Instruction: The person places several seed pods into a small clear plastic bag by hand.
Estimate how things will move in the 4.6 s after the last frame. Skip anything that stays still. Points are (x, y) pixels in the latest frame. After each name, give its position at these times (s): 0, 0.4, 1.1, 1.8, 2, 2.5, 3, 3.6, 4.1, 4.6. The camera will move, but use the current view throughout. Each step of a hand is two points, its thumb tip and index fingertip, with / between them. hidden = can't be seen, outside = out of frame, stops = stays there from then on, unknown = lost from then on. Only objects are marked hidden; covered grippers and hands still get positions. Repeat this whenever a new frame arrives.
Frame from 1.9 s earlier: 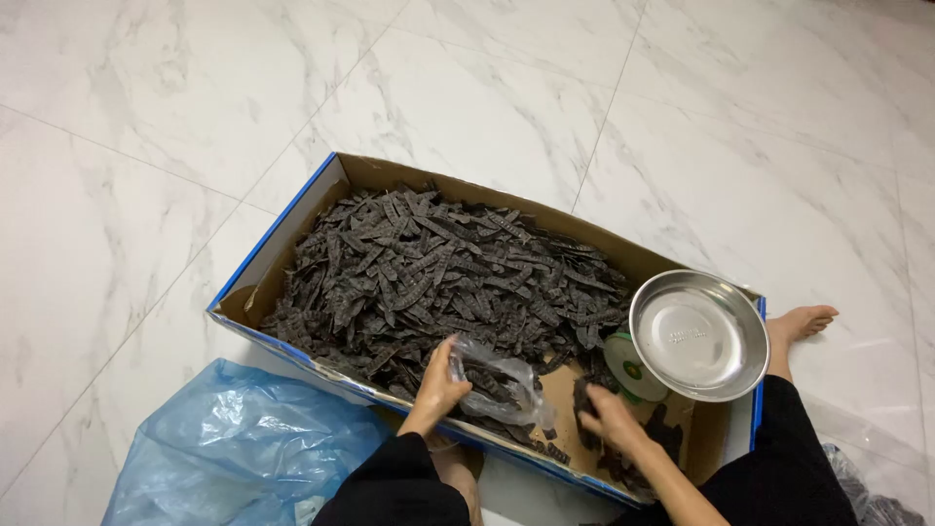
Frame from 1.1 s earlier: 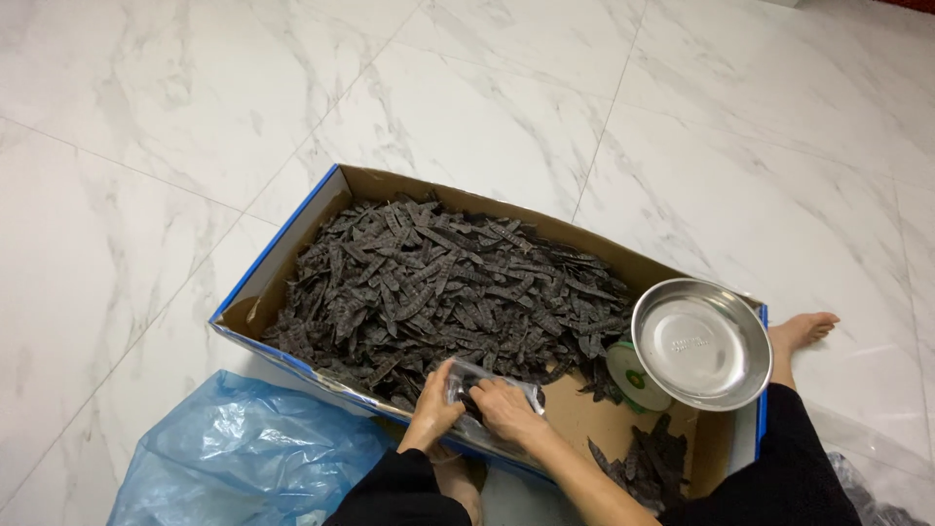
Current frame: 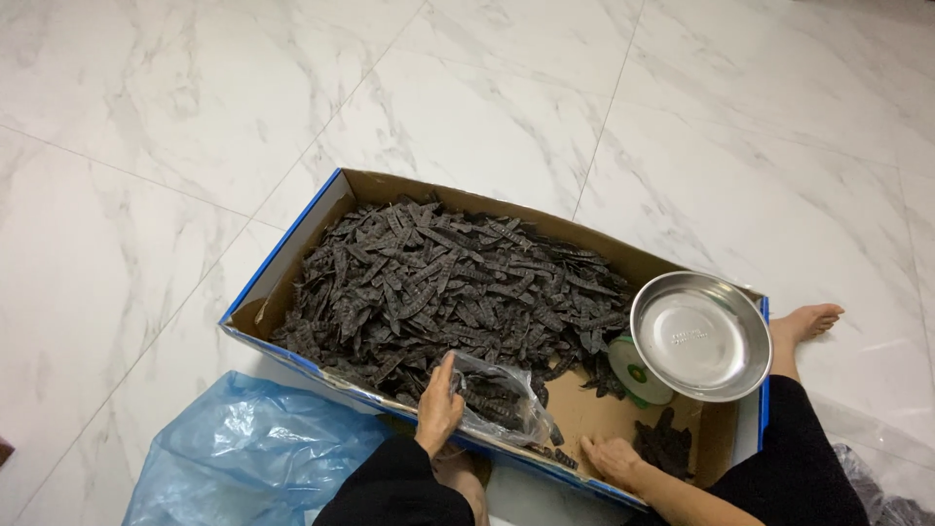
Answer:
handful of dark seed pods: (663, 443) (663, 443) (640, 451) (603, 450) (585, 406) (477, 391) (473, 388) hidden hidden hidden
left hand: (452, 395)/(447, 351) (453, 395)/(450, 350) (453, 394)/(450, 350) (453, 393)/(454, 354) (454, 396)/(465, 372) (469, 405)/(456, 369) (475, 399)/(449, 370) (453, 405)/(453, 394) (455, 382)/(462, 369) (467, 391)/(476, 378)
right hand: (596, 459)/(581, 438) (596, 467)/(600, 466) (653, 494)/(653, 412) (598, 455)/(603, 444) (578, 416)/(583, 416) (482, 399)/(485, 378) (488, 400)/(481, 368) (595, 460)/(613, 426) (603, 446)/(603, 444) (616, 484)/(619, 481)

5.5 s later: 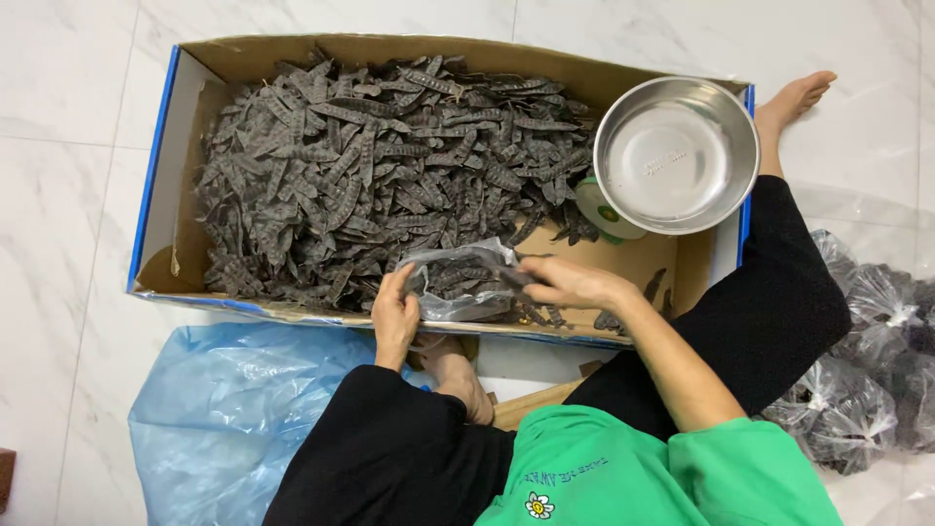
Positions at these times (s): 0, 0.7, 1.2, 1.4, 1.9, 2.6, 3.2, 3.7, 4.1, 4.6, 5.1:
handful of dark seed pods: hidden hidden hidden hidden hidden hidden hidden (549, 227) (545, 232) (427, 270) (439, 278)
left hand: (410, 293)/(411, 266) (398, 278)/(395, 268) (379, 281)/(386, 269) (376, 280)/(384, 270) (382, 280)/(387, 273) (384, 280)/(389, 273) (383, 277)/(390, 270) (386, 280)/(393, 274) (387, 283)/(386, 266) (399, 289)/(374, 254) (414, 309)/(383, 257)
right hand: (530, 291)/(520, 279) (458, 275)/(460, 276) (416, 241)/(415, 243) (392, 261)/(388, 261) (538, 310)/(549, 259) (539, 285)/(541, 276) (542, 197)/(563, 151) (550, 226)/(560, 212) (536, 238)/(537, 222) (455, 288)/(447, 276) (468, 303)/(450, 287)

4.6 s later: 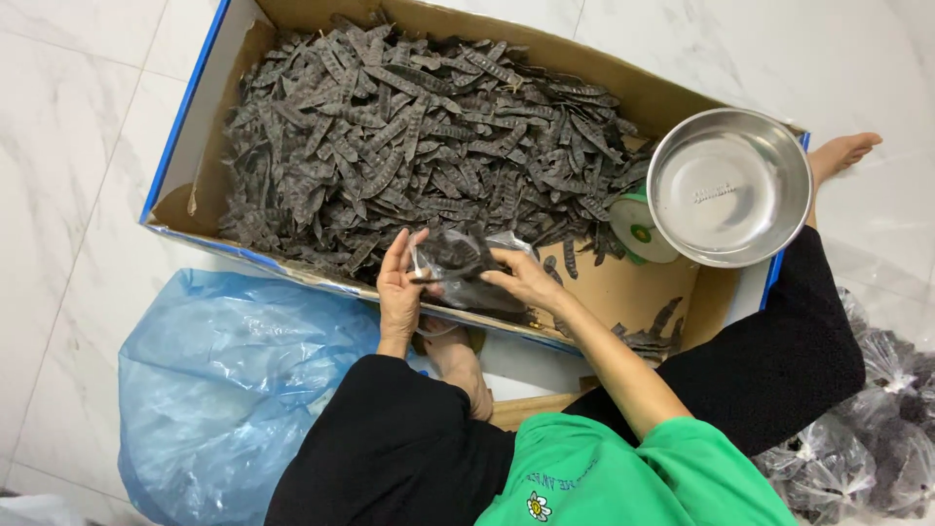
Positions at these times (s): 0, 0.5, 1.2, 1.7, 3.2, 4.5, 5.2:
small clear plastic bag: (473, 278) (477, 271) (474, 278) (454, 270) stops
left hand: (427, 268)/(405, 229) (443, 292)/(418, 234) (429, 291)/(410, 239) (377, 269)/(362, 234) (368, 253)/(393, 240) (370, 259)/(396, 246) (370, 260)/(397, 248)
right hand: (482, 276)/(474, 263) (490, 294)/(475, 275) (450, 281)/(436, 265) (538, 277)/(529, 273) (540, 211)/(568, 190) (529, 243)/(542, 233) (565, 237)/(565, 221)

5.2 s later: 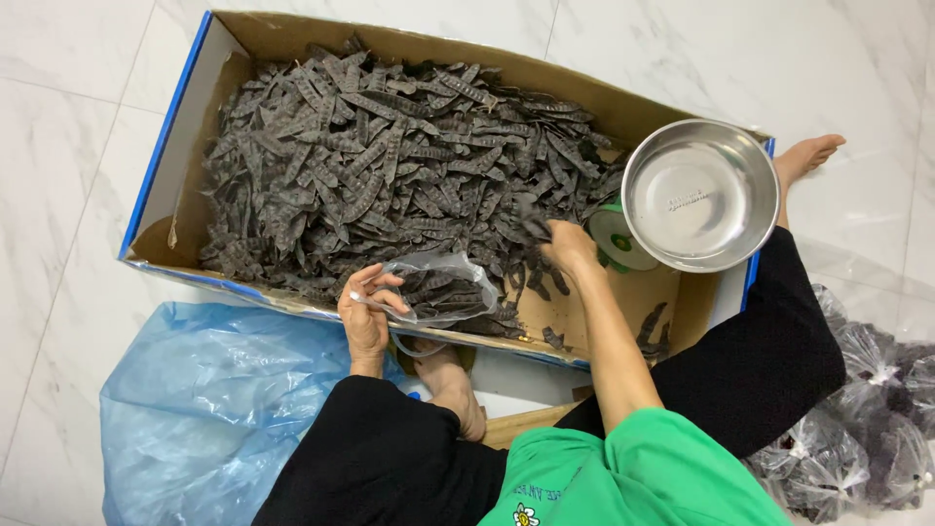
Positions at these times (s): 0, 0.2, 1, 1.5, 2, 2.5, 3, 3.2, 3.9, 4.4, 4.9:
handful of dark seed pods: (535, 234) (496, 232) (522, 227) (428, 294) hidden hidden hidden hidden hidden hidden hidden
few dark seed pods: hidden hidden hidden hidden hidden hidden (552, 227) (564, 232) (428, 277) hidden hidden
left hand: (353, 282)/(379, 268) (350, 285)/(378, 271) (408, 298)/(380, 253) (397, 309)/(350, 252) (390, 297)/(341, 248) (392, 299)/(342, 252) (392, 300)/(345, 251) (395, 299)/(348, 251) (396, 296)/(340, 253) (373, 294)/(318, 261) (375, 292)/(314, 261)
right hand: (545, 249)/(544, 234) (482, 251)/(508, 231) (501, 282)/(500, 254) (458, 322)/(448, 294) (525, 240)/(542, 225) (514, 267)/(543, 232) (550, 237)/(556, 232) (552, 221)/(555, 223) (426, 282)/(425, 271) (484, 243)/(485, 233) (504, 227)/(513, 164)

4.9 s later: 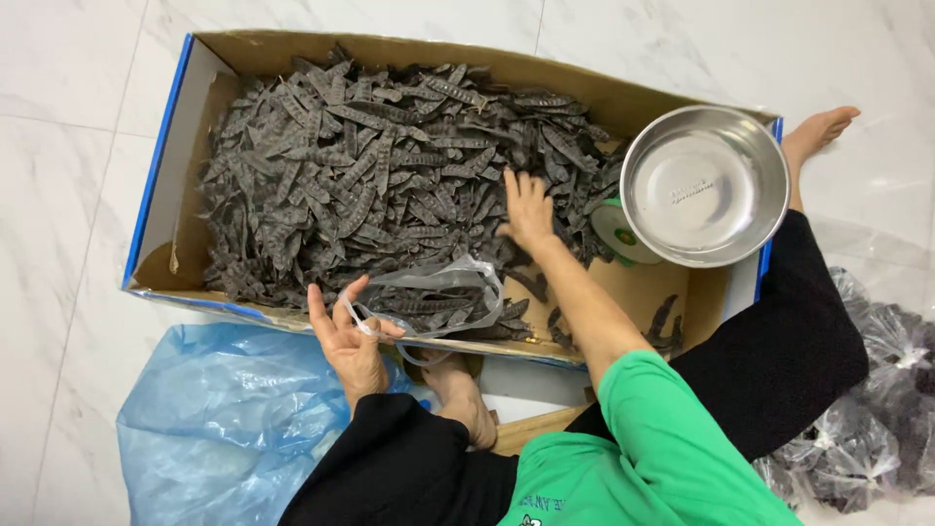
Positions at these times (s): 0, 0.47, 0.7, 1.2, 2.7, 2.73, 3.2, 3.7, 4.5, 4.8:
handful of dark seed pods: hidden (518, 246) (535, 256) (495, 245) hidden hidden hidden hidden hidden hidden
handful of dark seed pods: hidden hidden hidden hidden hidden hidden hidden hidden (562, 224) (445, 271)
left hand: (374, 316)/(311, 287) (378, 317)/(315, 286) (376, 318)/(314, 286) (394, 319)/(327, 280) (378, 325)/(320, 292) (377, 325)/(319, 292) (372, 325)/(313, 291) (373, 328)/(314, 293) (390, 316)/(329, 280) (390, 321)/(327, 283)
right hand: (503, 233)/(509, 169) (530, 250)/(527, 241) (539, 262)/(535, 244) (499, 274)/(491, 266) (450, 276)/(450, 261) (460, 257)/(463, 243) (509, 229)/(515, 223) (460, 229)/(477, 238) (544, 219)/(544, 215) (435, 284)/(441, 276)

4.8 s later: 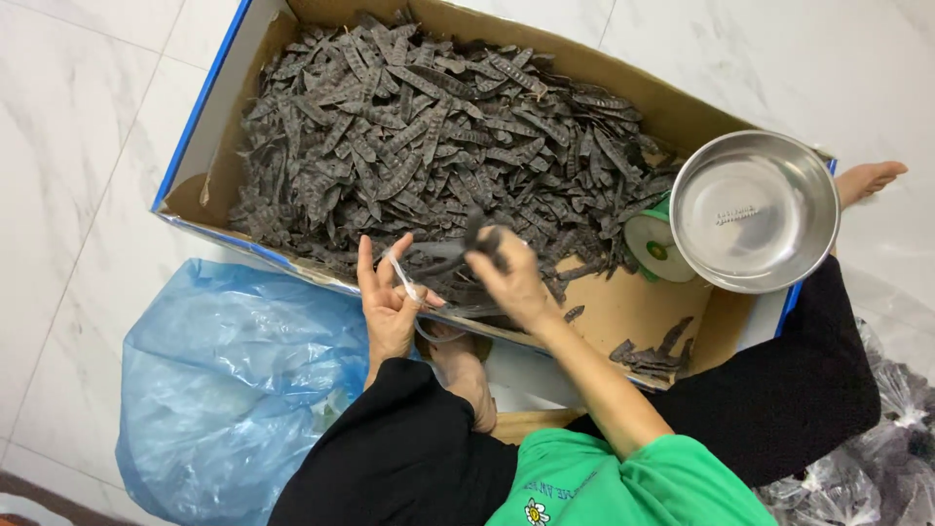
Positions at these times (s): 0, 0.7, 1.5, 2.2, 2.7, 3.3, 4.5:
small clear plastic bag: (450, 276) (459, 280) (430, 266) (416, 263) (416, 270) (418, 268) (422, 265)
handful of dark seed pods: (481, 245) (461, 265) hidden hidden hidden hidden hidden
left hand: (421, 285)/(362, 237) (410, 287)/(357, 242) (351, 284)/(352, 271) (321, 289)/(322, 275) (325, 291)/(324, 275) (326, 288)/(326, 272) (329, 287)/(331, 271)
right hand: (469, 256)/(476, 249) (494, 264)/(498, 246) (507, 234)/(504, 216) (514, 281)/(518, 264) (533, 288)/(533, 254) (556, 259)/(553, 247) (526, 230)/(541, 222)

